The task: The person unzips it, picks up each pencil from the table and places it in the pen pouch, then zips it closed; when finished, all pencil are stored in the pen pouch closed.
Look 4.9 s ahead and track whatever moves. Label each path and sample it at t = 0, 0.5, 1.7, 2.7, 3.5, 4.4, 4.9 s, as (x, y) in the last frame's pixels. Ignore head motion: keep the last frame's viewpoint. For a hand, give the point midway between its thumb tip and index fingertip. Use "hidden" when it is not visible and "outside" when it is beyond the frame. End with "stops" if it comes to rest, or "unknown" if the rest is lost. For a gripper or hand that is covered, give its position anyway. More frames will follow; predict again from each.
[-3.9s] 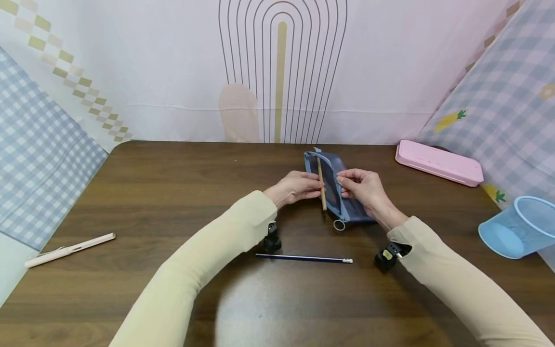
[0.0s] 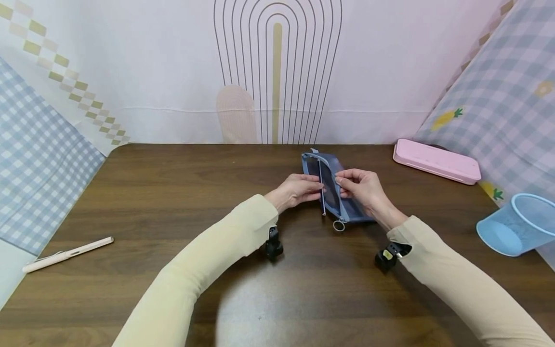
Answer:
blue mesh pen pouch: (334, 190) (334, 190) (331, 192) (321, 189) (317, 184) (307, 182) (305, 183)
left hand: (324, 182) (329, 181) (288, 164) (282, 175) (278, 183) (316, 200) (354, 215)
right hand: (337, 178) (336, 178) (337, 186) (366, 194) (361, 191) (350, 191) (351, 191)

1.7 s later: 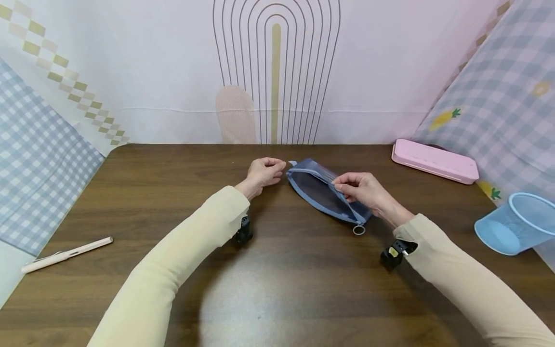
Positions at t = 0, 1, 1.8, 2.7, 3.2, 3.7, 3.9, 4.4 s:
blue mesh pen pouch: (330, 192) (321, 189) (316, 184) (306, 182) (304, 182) (303, 181) (303, 181) (309, 180)
left hand: (287, 164) (281, 175) (277, 183) (315, 199) (353, 214) (349, 209) (345, 202) (318, 197)
right hand: (336, 186) (365, 193) (360, 191) (349, 190) (349, 191) (347, 190) (347, 190) (353, 188)

